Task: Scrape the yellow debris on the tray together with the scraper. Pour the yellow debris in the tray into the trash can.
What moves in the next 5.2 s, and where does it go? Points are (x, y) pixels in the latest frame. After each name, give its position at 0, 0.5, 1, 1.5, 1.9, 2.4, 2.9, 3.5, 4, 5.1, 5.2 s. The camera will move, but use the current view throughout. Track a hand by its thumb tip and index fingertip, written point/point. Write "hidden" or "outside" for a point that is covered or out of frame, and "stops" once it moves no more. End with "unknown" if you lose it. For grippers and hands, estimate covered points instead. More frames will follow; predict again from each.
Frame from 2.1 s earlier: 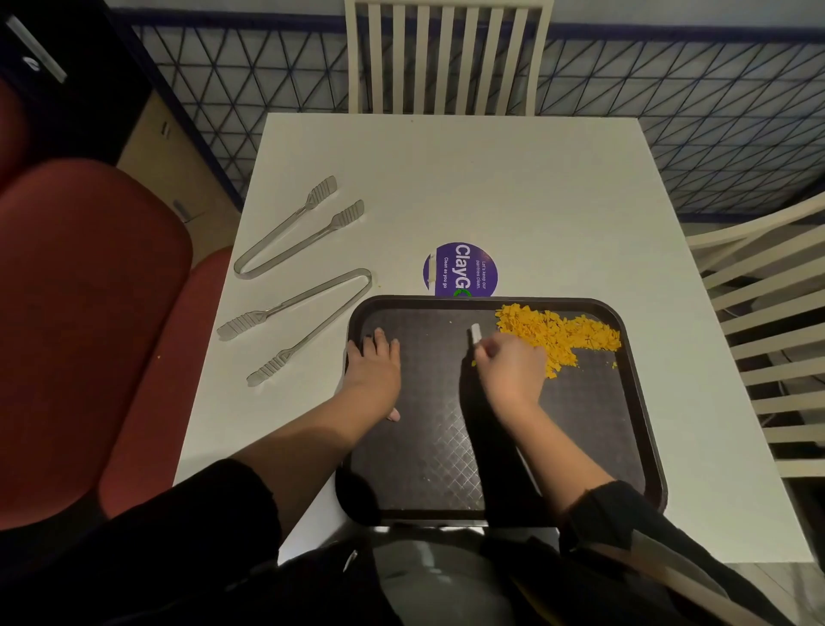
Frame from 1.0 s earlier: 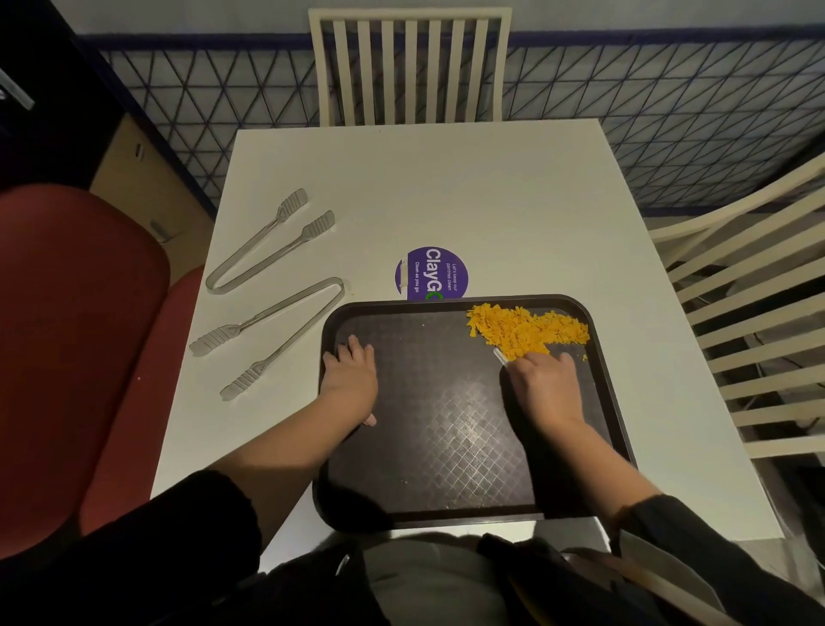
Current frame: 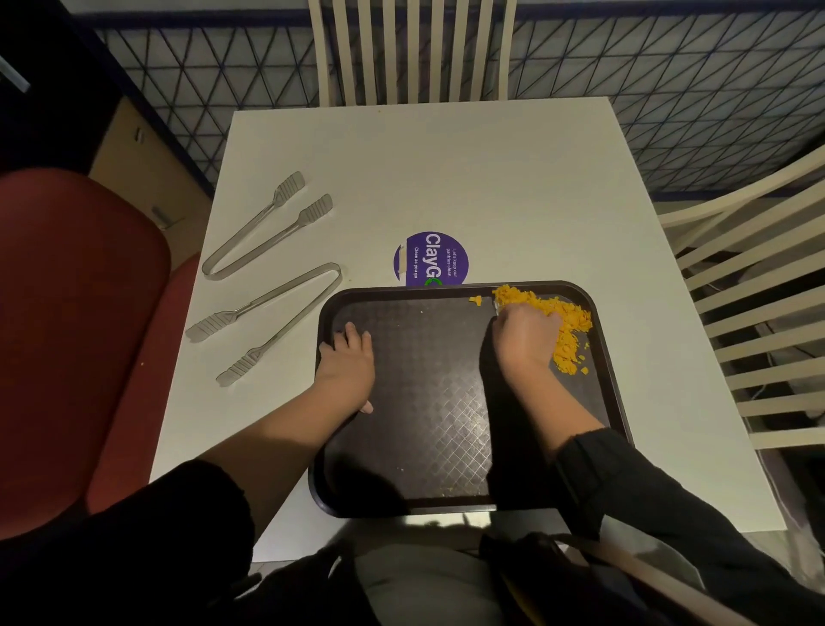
dark brown plastic tray: (464, 394) (464, 394) (464, 394) (464, 394) (464, 394) (464, 394) (464, 394) (471, 391) (470, 397) outside outside
small white scraper: (498, 310) (478, 313) (522, 307) (523, 315) (498, 354) (535, 393) (533, 338) (526, 326) (533, 335) (603, 564) (631, 585)
pile of yellow debris: (559, 320) (556, 320) (555, 302) (556, 305) (559, 326) (559, 326) (557, 311) (559, 311) (565, 328) (641, 560) (669, 580)
left hand: (369, 405)/(363, 325) (370, 405)/(363, 325) (368, 407)/(362, 326) (370, 405)/(364, 327) (369, 405)/(363, 326) (370, 404)/(364, 325) (376, 401)/(373, 338) (336, 401)/(309, 401) (315, 405)/(318, 432) outside outside
right hand: (509, 315)/(506, 329) (488, 320)/(490, 327) (532, 317)/(533, 331) (537, 334)/(538, 346) (515, 369)/(516, 381) (567, 419)/(554, 407) (565, 363)/(560, 358) (541, 349)/(542, 341) (562, 393)/(558, 378) outside outside

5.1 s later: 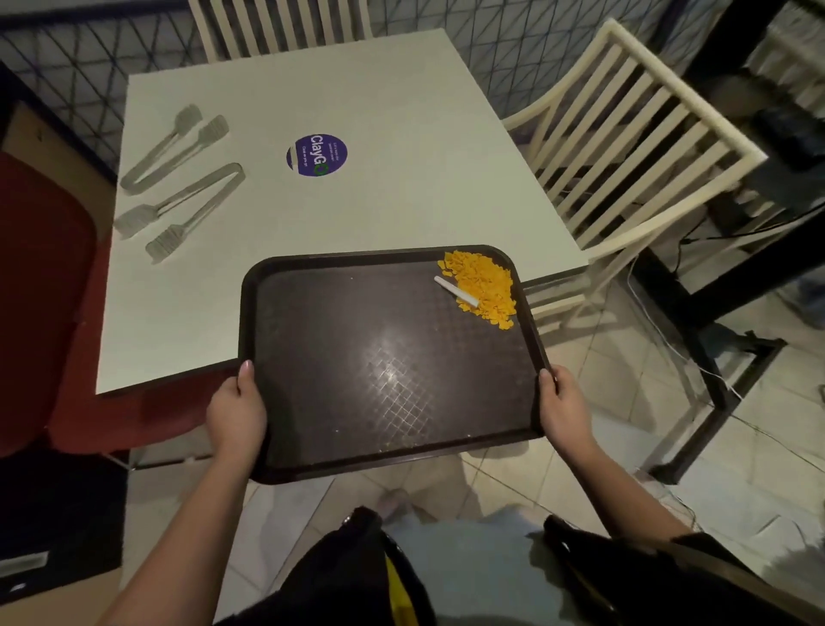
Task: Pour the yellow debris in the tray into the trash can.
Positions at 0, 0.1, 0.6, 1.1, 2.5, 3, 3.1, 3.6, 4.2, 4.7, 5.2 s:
dark brown plastic tray: (391, 358) (408, 364) (547, 406) (521, 463) (506, 429) (495, 433) (494, 433) (511, 436) (500, 436) (502, 448) (501, 460)
small white scraper: (456, 290) (475, 296) (607, 330) (564, 393) (532, 397) hidden hidden hidden hidden hidden hidden
pile of yellow debris: (482, 284) (499, 289) (603, 313) (554, 379) (520, 405) (505, 399) stops
left hand: (242, 362)/(254, 392) (262, 366)/(272, 395) (421, 436)/(423, 454) (415, 490)/(412, 505) (449, 440)/(450, 443) unknown
right hand: (544, 370)/(535, 368) (565, 378)/(554, 377) (722, 410)/(707, 415) (659, 472)/(645, 457) (611, 429)/(609, 433) unknown

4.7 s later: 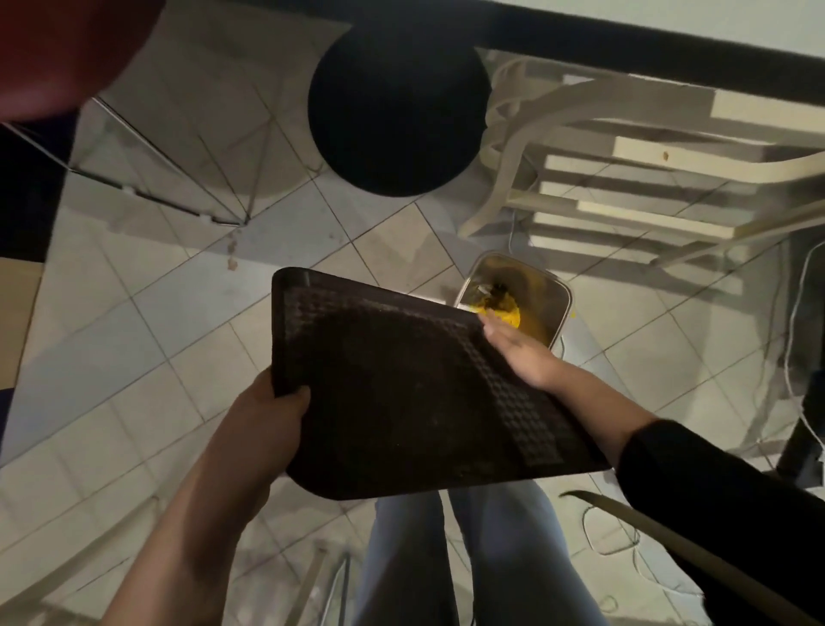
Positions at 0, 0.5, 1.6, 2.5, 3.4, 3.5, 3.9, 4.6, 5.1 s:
dark brown plastic tray: (410, 394) (390, 412) (397, 418) (421, 393) (434, 390) (429, 393) (407, 384) (382, 422) (382, 448)
left hand: (307, 382)/(304, 362) (265, 416)/(277, 384) (270, 430)/(289, 402) (317, 417)/(329, 376) (326, 422)/(328, 352) (320, 422)/(327, 354) (297, 414)/(293, 346) (256, 455)/(279, 406) (241, 483)/(245, 404)
right hand: (485, 328)/(480, 314) (488, 342)/(487, 328) (501, 343)/(492, 328) (444, 340)/(439, 309) (343, 341)/(321, 297) (398, 321)/(384, 290) (449, 385)/(435, 341) (464, 334)/(450, 313) (494, 343)/(490, 323)

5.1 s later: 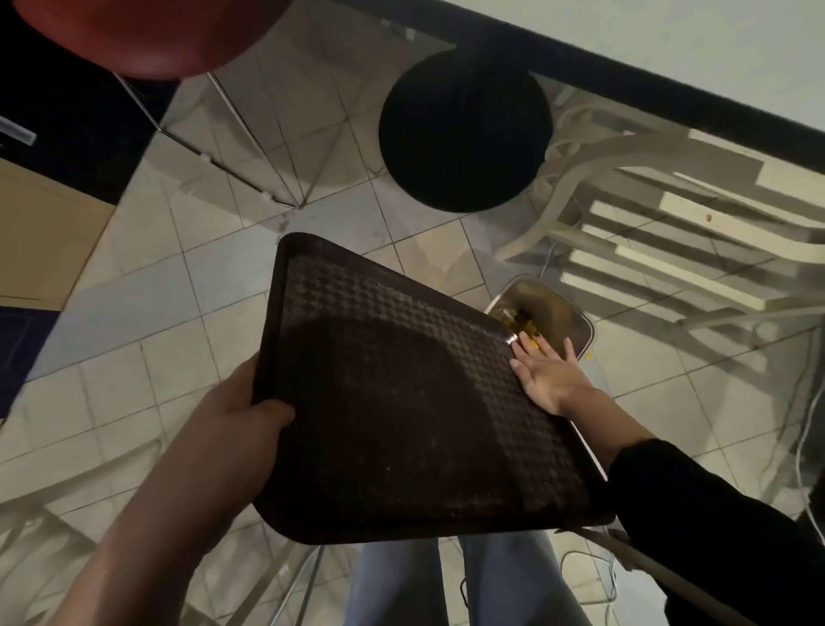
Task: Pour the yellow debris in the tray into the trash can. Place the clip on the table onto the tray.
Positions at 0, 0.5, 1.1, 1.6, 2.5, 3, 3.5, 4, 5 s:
dark brown plastic tray: (410, 407) (400, 409) (394, 380) (217, 397) outside outside outside outside outside
left hand: (290, 404)/(303, 342) (276, 414)/(288, 350) (249, 395)/(288, 349) unknown
right hand: (515, 356)/(514, 339) (517, 351)/(513, 332) (533, 340)/(538, 334) (647, 330)/(628, 275) outside outside outside outside outside

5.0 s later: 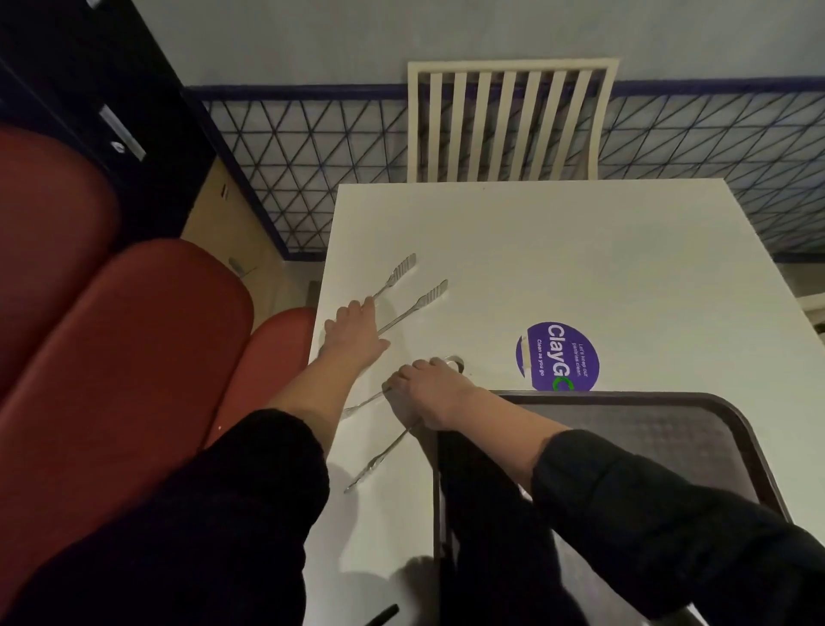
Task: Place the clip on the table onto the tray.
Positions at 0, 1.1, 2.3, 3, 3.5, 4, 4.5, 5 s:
dark brown plastic tray: (619, 510) (619, 510) (619, 510) (619, 510) (619, 510) (619, 510) (612, 530) (599, 509)
metal tongs: (391, 307) (465, 410) (544, 509) (545, 520) (546, 523) (547, 524) (547, 526) (540, 509)
metal tongs: (393, 416) (627, 458) (673, 537) (674, 538) (669, 533) (670, 531) (667, 531) (657, 510)
left hand: (388, 340)/(366, 299) (485, 459)/(440, 419) (580, 546)/(513, 504) (583, 555)/(518, 498) (588, 555)/(519, 498) (594, 549)/(516, 496) (439, 580)/(415, 564) (446, 571)/(431, 576)
right hand: (418, 409)/(392, 376) (620, 505)/(655, 470) (647, 546)/(732, 493) (669, 570)/(728, 507) (670, 565)/(725, 499) (670, 562)/(726, 499) (814, 579)/(824, 571) (808, 565)/(807, 583)

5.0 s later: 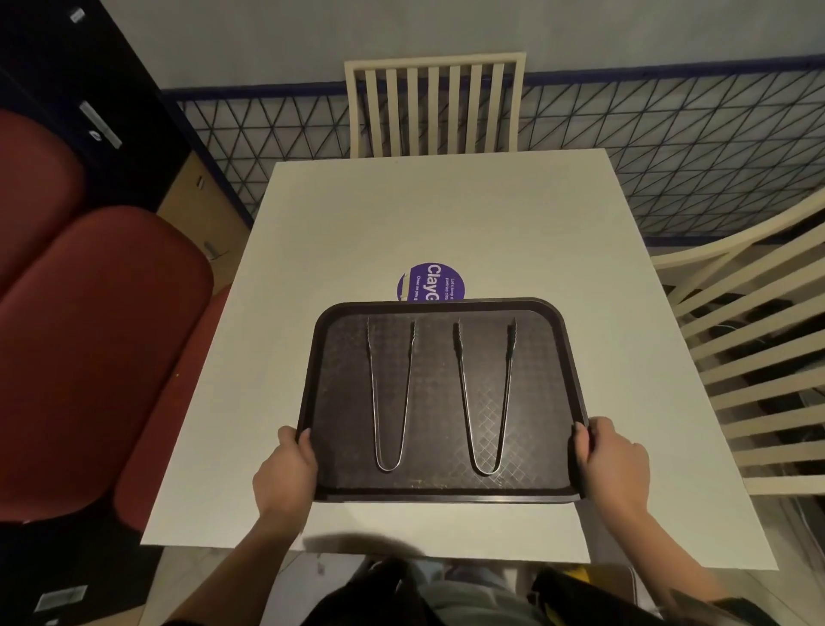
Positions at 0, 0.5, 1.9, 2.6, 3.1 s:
dark brown plastic tray: (441, 396) (420, 291) (428, 241) stops
metal tongs: (391, 395) (377, 289) (388, 239) stops
metal tongs: (485, 395) (457, 288) (462, 239) stops
left hand: (304, 433)/(297, 442) (304, 317)/(298, 329) (323, 261)/(316, 272) stops
right hand: (585, 424)/(587, 440) (542, 302)/(546, 314) (535, 251)/(539, 261) stops

